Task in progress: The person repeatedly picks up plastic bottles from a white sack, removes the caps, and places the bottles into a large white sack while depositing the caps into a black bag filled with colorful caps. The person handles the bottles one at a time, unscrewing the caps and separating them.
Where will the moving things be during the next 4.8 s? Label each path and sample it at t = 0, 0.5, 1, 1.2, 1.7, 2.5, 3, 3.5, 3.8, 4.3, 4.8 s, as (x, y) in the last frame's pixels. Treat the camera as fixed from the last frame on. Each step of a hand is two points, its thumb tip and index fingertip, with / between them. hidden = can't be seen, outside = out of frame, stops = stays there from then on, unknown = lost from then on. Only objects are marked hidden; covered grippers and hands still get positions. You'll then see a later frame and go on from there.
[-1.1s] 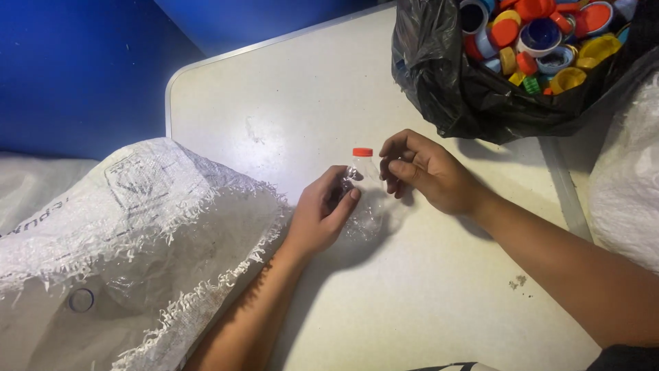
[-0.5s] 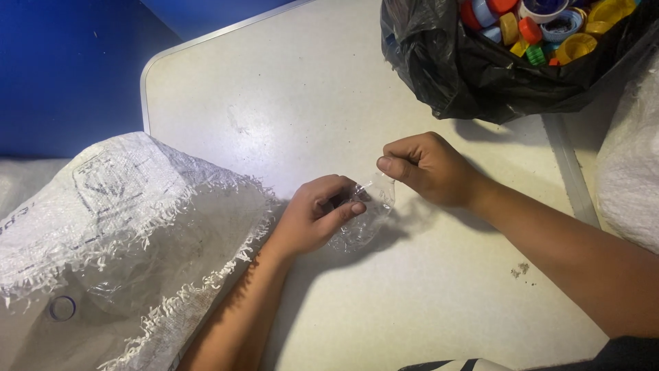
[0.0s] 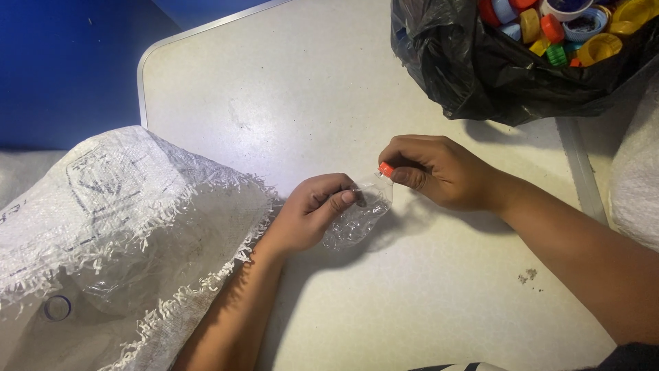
clear plastic bottle with red neck ring: (358, 213) (348, 176) (358, 175) (367, 178) (373, 165) (370, 178) (365, 145) (362, 147) (139, 272) (145, 293) (145, 293)
red bottle cap: (386, 169) (388, 153) (379, 152) (379, 152) (379, 152) (379, 152) (379, 152) (379, 152) (379, 152) (379, 152) (420, 140)
left hand: (355, 196)/(354, 206) (331, 173)/(338, 170) (346, 186)/(345, 169) (352, 195)/(359, 179) (375, 207)/(355, 144) (354, 195)/(350, 180) (340, 166)/(323, 141) (346, 166)/(339, 146) (338, 165)/(337, 157) (333, 160)/(338, 153) (341, 158)/(346, 153)
right hand: (386, 178)/(387, 176) (397, 165)/(375, 142) (372, 219)/(355, 145) (370, 214)/(367, 166) (378, 185)/(376, 168) (379, 178)/(369, 172) (382, 169)/(372, 146) (351, 187)/(354, 155) (164, 313)/(100, 290) (384, 162)/(372, 141) (426, 148)/(433, 136)

